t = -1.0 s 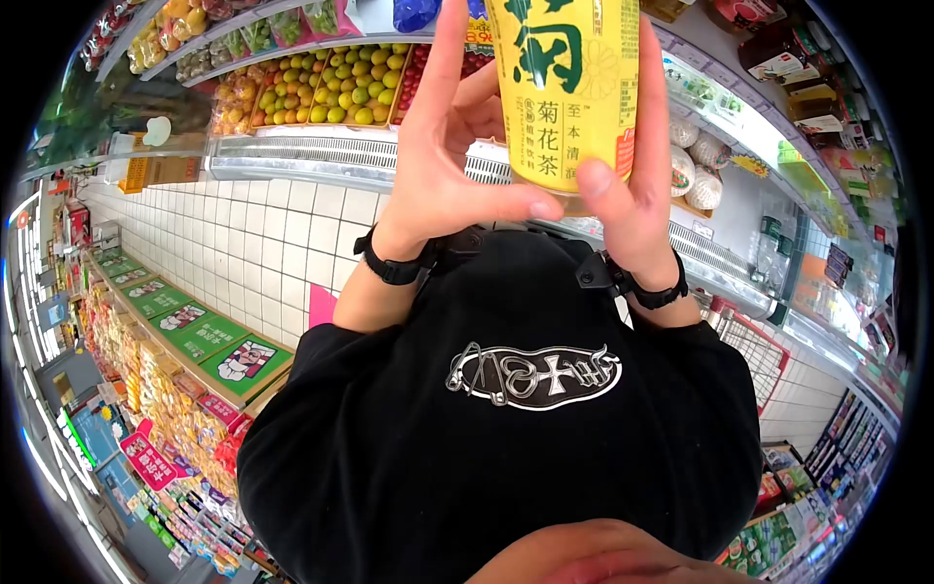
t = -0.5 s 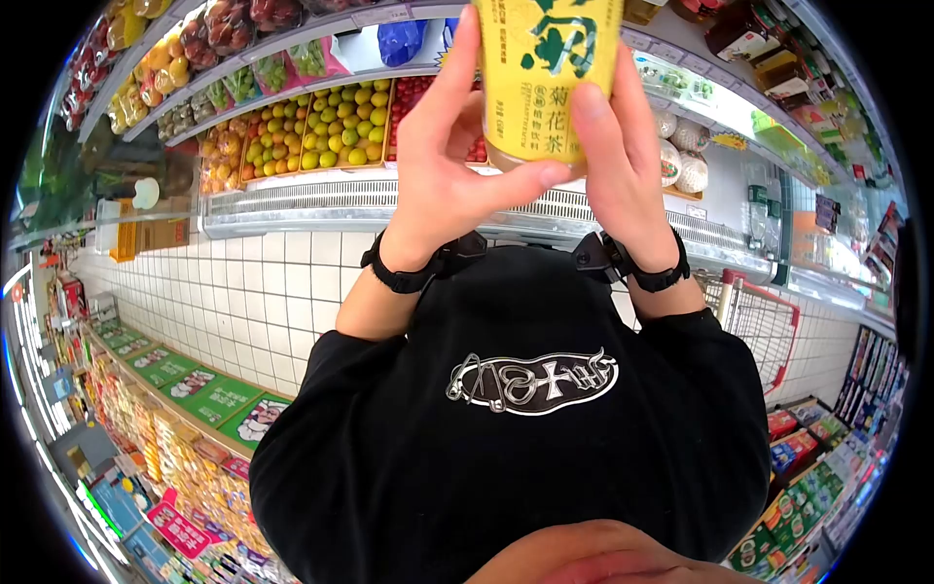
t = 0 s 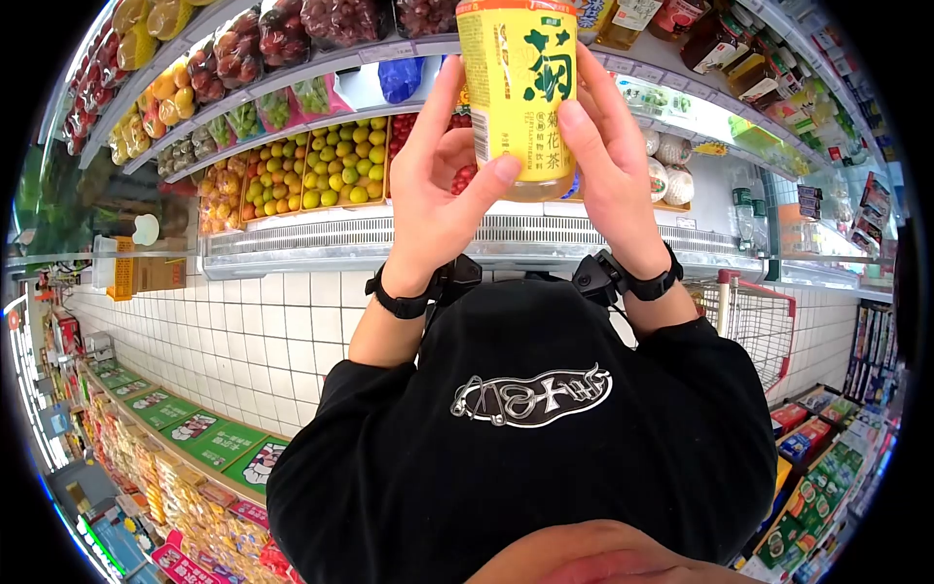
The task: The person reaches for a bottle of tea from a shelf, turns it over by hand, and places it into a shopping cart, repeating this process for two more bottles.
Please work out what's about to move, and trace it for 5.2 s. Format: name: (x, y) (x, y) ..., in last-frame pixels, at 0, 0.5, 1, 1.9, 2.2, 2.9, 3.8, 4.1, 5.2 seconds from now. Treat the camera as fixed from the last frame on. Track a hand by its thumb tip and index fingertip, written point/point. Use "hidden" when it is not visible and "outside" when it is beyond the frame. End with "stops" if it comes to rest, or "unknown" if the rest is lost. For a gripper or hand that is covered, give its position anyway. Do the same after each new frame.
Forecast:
yellow-labeled chrysanthemum tea bottle: (521, 85) (448, 132) (406, 147) (363, 159) (475, 173) (694, 175) (785, 191) (788, 189) (798, 200)
left hand: (514, 168)/(443, 67) (465, 216)/(369, 101) (424, 238)/(349, 141) (406, 225)/(299, 162) (448, 301)/(416, 119) (666, 278)/(661, 108) (764, 266)/(775, 144) (770, 257)/(783, 154) (780, 242)/(777, 175)
right hand: (565, 105)/(566, 43) (505, 139)/(499, 73) (409, 159)/(401, 106) (330, 226)/(364, 115) (464, 208)/(489, 108) (733, 188)/(702, 138) (802, 202)/(787, 162) (802, 201)/(793, 168) (811, 228)/(827, 194)

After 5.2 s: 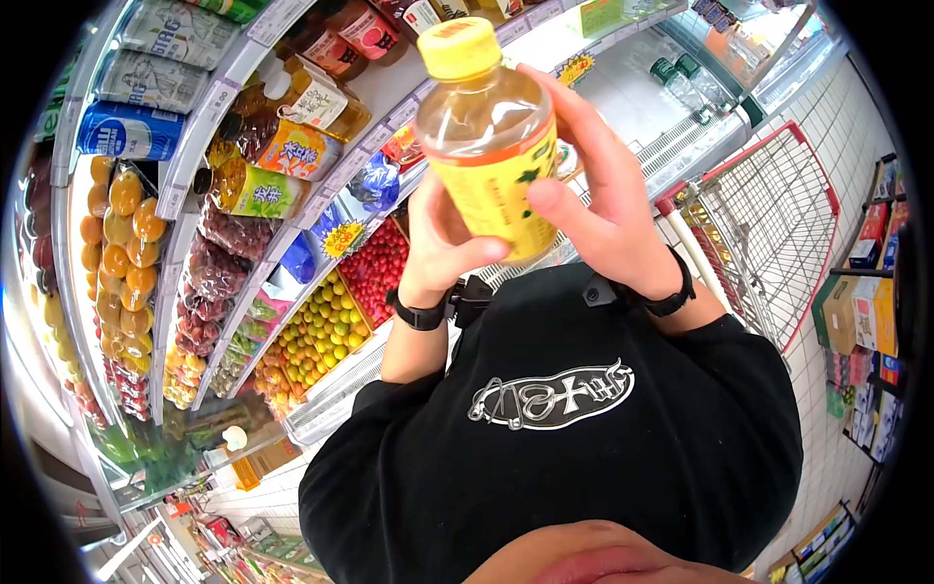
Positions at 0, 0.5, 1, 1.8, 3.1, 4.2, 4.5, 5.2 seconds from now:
yellow-labeled chrysanthemum tea bottle: (493, 158) (529, 193) (567, 211) (558, 328) (801, 269) (738, 271) (747, 267) hidden
left hand: (513, 250)/(484, 132) (500, 273)/(509, 166) (535, 283)/(549, 181) (509, 367)/(564, 266) (702, 259)/(704, 235) (670, 279)/(669, 273) (623, 294)/(622, 305) (298, 351)/(281, 336)
right hand: (518, 192)/(532, 71) (540, 207)/(555, 53) (595, 224)/(624, 98) (553, 355)/(654, 274) (803, 263)/(804, 261) (741, 260)/(742, 254) (777, 192)/(775, 179) (387, 263)/(364, 256)

